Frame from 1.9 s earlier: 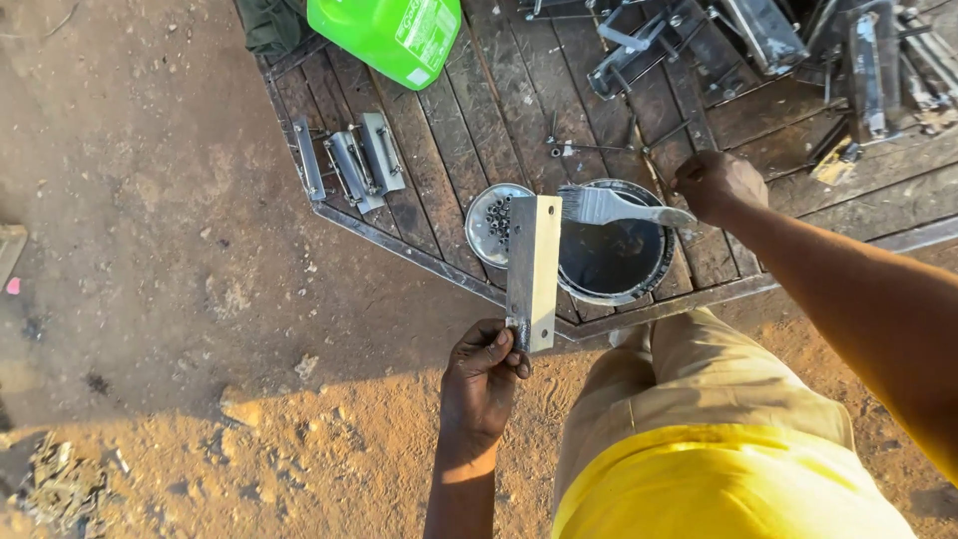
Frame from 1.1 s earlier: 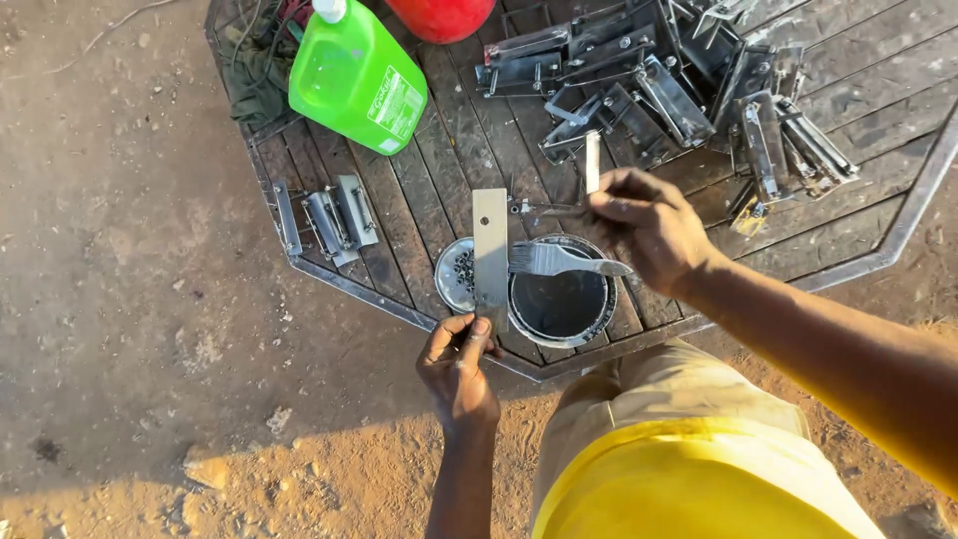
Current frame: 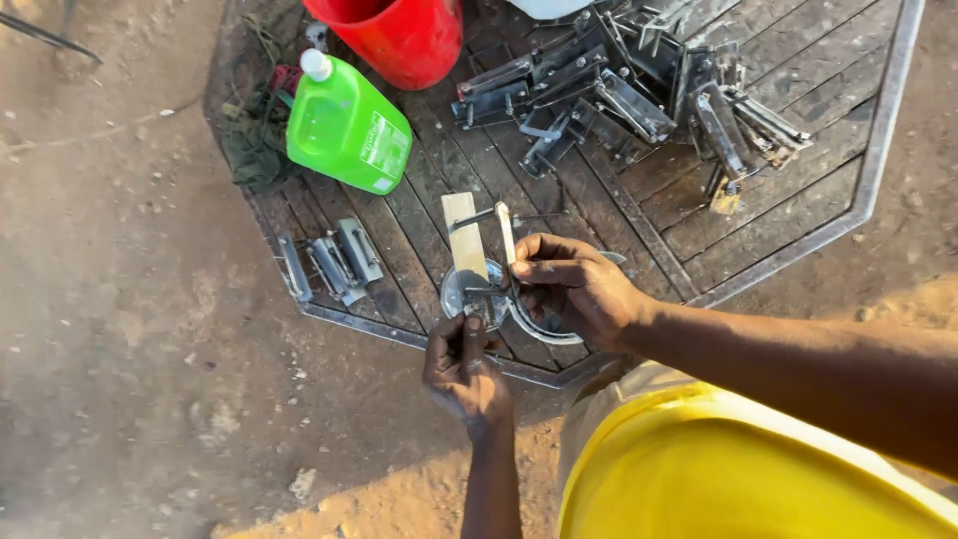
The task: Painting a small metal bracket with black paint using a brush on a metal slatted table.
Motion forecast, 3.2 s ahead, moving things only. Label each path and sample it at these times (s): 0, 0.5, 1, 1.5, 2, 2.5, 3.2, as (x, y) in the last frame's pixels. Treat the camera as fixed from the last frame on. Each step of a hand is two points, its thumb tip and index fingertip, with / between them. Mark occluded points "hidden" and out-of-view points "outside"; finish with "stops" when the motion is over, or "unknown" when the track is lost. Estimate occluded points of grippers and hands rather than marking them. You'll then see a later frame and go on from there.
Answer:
metal angle bracket with holes: (467, 258) (465, 255) (470, 258) (477, 268) (489, 269) (478, 268) (474, 263)
right hand: (515, 265)/(511, 260) (509, 268)/(511, 263) (515, 264)/(516, 261) (521, 265)/(525, 266) (522, 262)/(523, 264) (520, 260)/(517, 252) (509, 292)/(509, 284)

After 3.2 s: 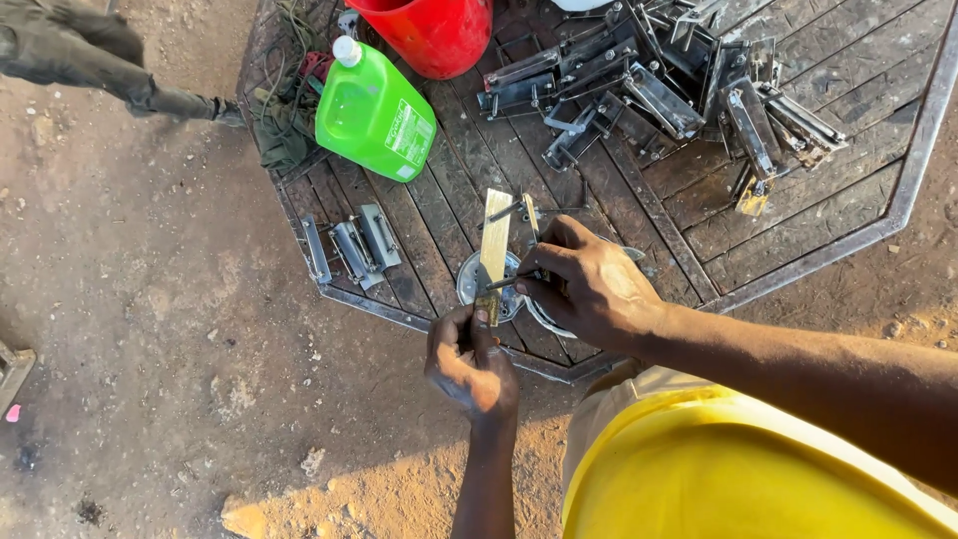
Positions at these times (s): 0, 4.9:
metal angle bracket with holes: (493, 255) (515, 276)
metal strip with two long bolts: (533, 229) (549, 244)
left hand: (472, 313)/(472, 312) (505, 339)/(503, 332)

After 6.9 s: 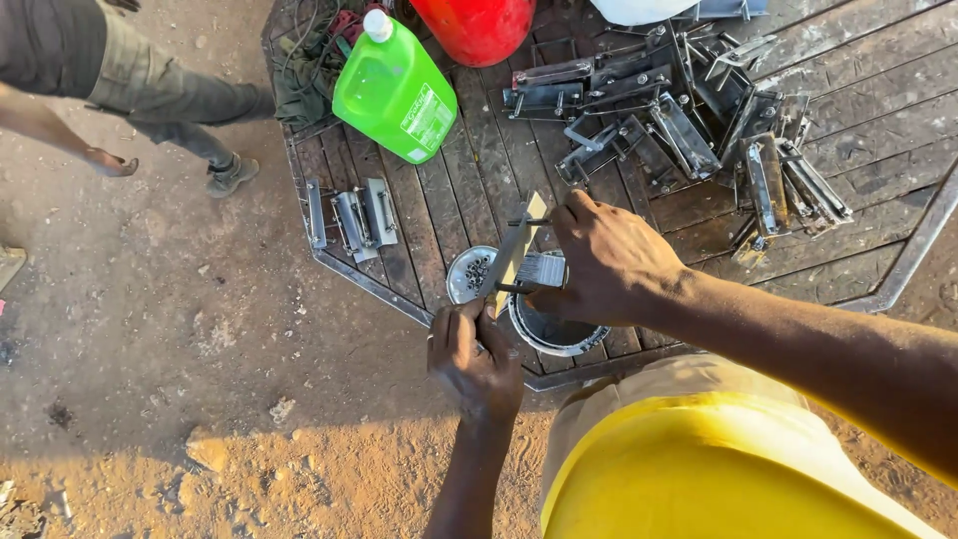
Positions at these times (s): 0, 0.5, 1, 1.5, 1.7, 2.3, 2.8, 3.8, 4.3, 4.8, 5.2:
metal angle bracket with holes: (513, 255) (511, 256) (496, 252) (497, 251) (495, 255) (505, 264) (505, 262) (509, 255) (522, 273) (507, 281) (507, 298)
metal strip with two long bolts: (548, 252) (549, 255) (566, 260) (561, 269) (549, 265) (545, 273) (516, 282) (505, 261) (520, 270) (529, 291) (532, 302)
left hand: (477, 305)/(488, 307) (473, 302)/(484, 305) (470, 318)/(476, 278) (461, 302)/(471, 298) (458, 297)/(466, 299) (459, 296)/(469, 304) (462, 286)/(463, 293) (460, 289)/(460, 292) (484, 309)/(489, 310) (480, 334)/(487, 315) (471, 360)/(493, 330)
right hand: (524, 304)/(568, 236) (518, 308)/(570, 246) (513, 304)/(567, 226) (523, 312)/(561, 232) (506, 305)/(552, 229) (498, 308)/(573, 254) (522, 305)/(524, 279) (536, 243)/(572, 231) (546, 234)/(585, 258) (536, 221)/(551, 232) (527, 236)/(547, 240)

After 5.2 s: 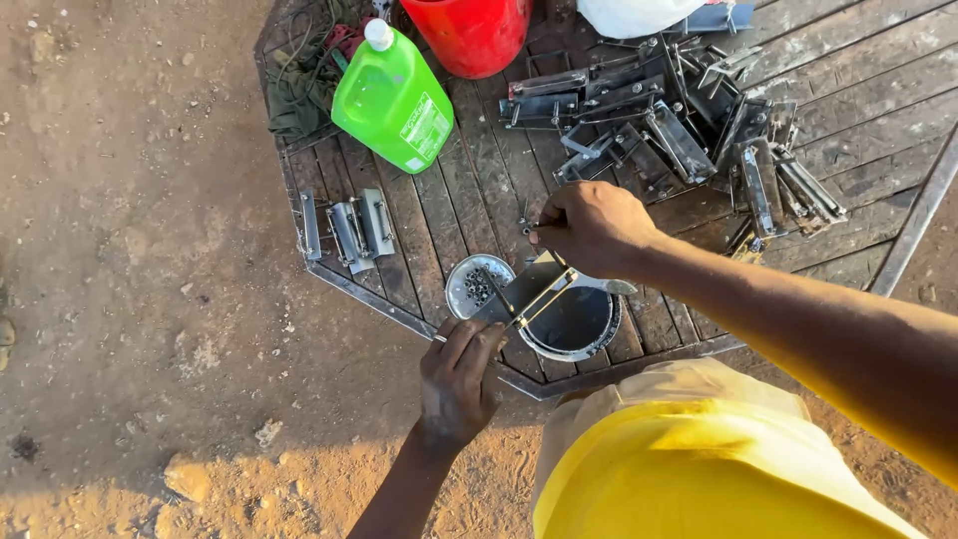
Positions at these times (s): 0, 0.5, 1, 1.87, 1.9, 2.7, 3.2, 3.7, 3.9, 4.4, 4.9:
metal angle bracket with holes: (519, 295) (521, 295) (495, 271) (496, 244) (495, 244) (499, 288) (506, 295) (508, 307) (503, 303) (506, 289) (513, 292)
metal strip with two long bolts: (545, 298) (542, 304) (518, 275) (516, 251) (516, 251) hidden hidden hidden hidden hidden hidden
paint-covered paintbrush: (591, 281) (591, 281) (591, 281) (591, 281) (591, 281) (591, 281) (591, 281) (591, 281) (585, 284) (622, 271) (593, 332)
left hand: (488, 357)/(507, 327) (516, 350)/(521, 342) (490, 302)/(519, 272) (471, 271)/(477, 259) (479, 271)/(479, 260) (475, 287)/(476, 300) (504, 292)/(489, 299) (508, 312)/(495, 320) (499, 306)/(474, 322) (492, 282)/(478, 310) (491, 286)/(473, 309)
right hand: (536, 234)/(556, 238) (531, 239)/(542, 231) (473, 228)/(498, 223) (468, 207)/(481, 182) (470, 206)/(481, 187) (533, 214)/(548, 199) (534, 280)/(546, 273) (594, 252)/(603, 244) (612, 274)/(624, 273) (606, 254)/(605, 252) (573, 277)/(567, 263)

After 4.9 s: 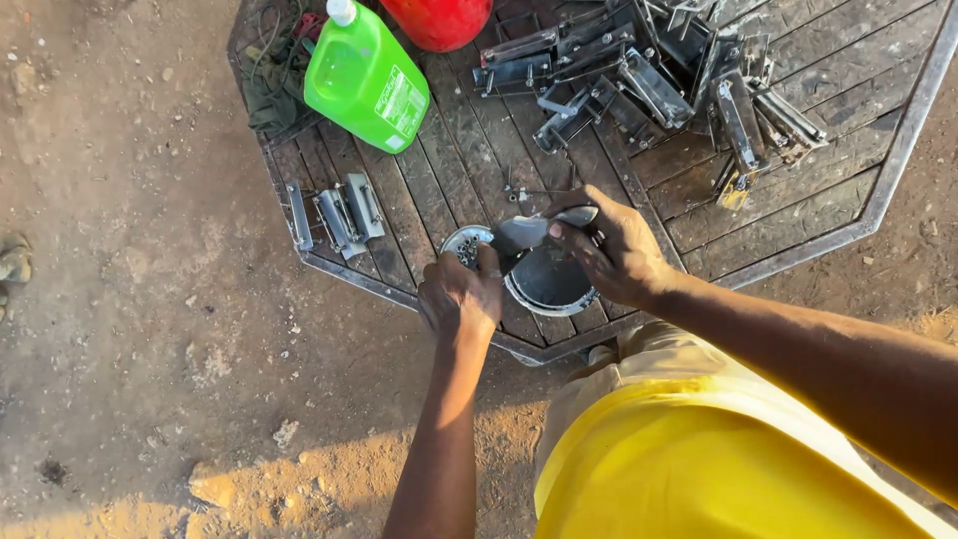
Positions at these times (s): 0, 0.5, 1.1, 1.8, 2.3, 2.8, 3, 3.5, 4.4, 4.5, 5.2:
metal angle bracket with holes: (500, 253) (504, 272) (494, 267) (478, 294) (488, 287) (496, 278) (495, 277) (492, 282) (517, 297) stops
paint-covered paintbrush: (548, 226) (524, 249) (544, 220) (540, 256) (551, 245) (534, 251) (538, 253) (559, 252) (598, 242) (597, 242) (603, 196)
left hand: (478, 248)/(463, 274) (490, 258)/(468, 279) (481, 264)/(460, 281) (465, 287)/(445, 307) (479, 275)/(449, 295) (480, 267)/(452, 287) (479, 268)/(450, 286) (477, 271)/(439, 281) (511, 285)/(476, 297) (512, 288)/(484, 303) (522, 300)/(481, 290)
right hand: (551, 220)/(544, 208) (542, 243)/(536, 234) (568, 211)/(566, 200) (559, 252)/(555, 241) (579, 226)/(578, 223) (557, 234)/(553, 227) (561, 233)/(559, 227) (572, 239)/(570, 235) (623, 220)/(622, 227) (622, 220)/(620, 227) (618, 173)/(615, 187)

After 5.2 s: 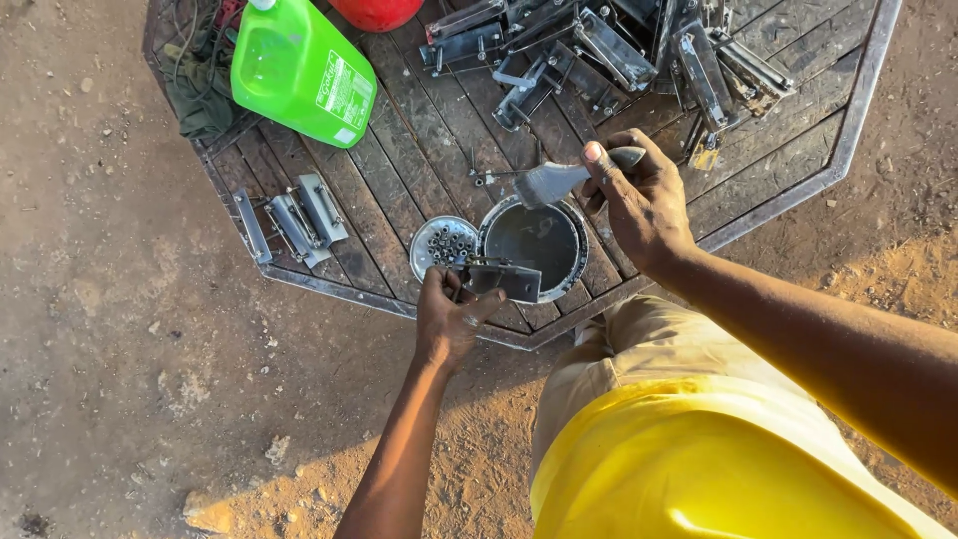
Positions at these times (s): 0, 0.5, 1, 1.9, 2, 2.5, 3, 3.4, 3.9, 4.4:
metal angle bracket with holes: (497, 281) (453, 236) (431, 199) (430, 202) (427, 201) (415, 206) (414, 209) (423, 222) (435, 234) (430, 212)
metal strip with two long bolts: (486, 262) (451, 235) (430, 199) (428, 200) (424, 199) (412, 205) (413, 209) (423, 222) (437, 235) (427, 209)
paint-covered paintbrush: (576, 174) (562, 207) (573, 194) (549, 206) (556, 217) (597, 188) (582, 195) (583, 200) (576, 202) (489, 203)
left hand: (502, 291)/(457, 284) (481, 265)/(431, 278) (469, 231)/(409, 244) (468, 226)/(410, 247) (466, 227)/(405, 247) (461, 230)/(397, 251) (456, 230)/(392, 251) (463, 244)/(396, 264) (470, 251)/(409, 274) (460, 234)/(415, 267)
right hand: (588, 144)/(586, 159) (565, 204)/(564, 201) (579, 204)/(578, 202) (562, 219)/(560, 215) (563, 222)/(561, 216) (601, 186)/(596, 183) (574, 194)/(576, 191) (583, 202)/(585, 199) (579, 199)/(575, 195) (523, 198)/(510, 200)

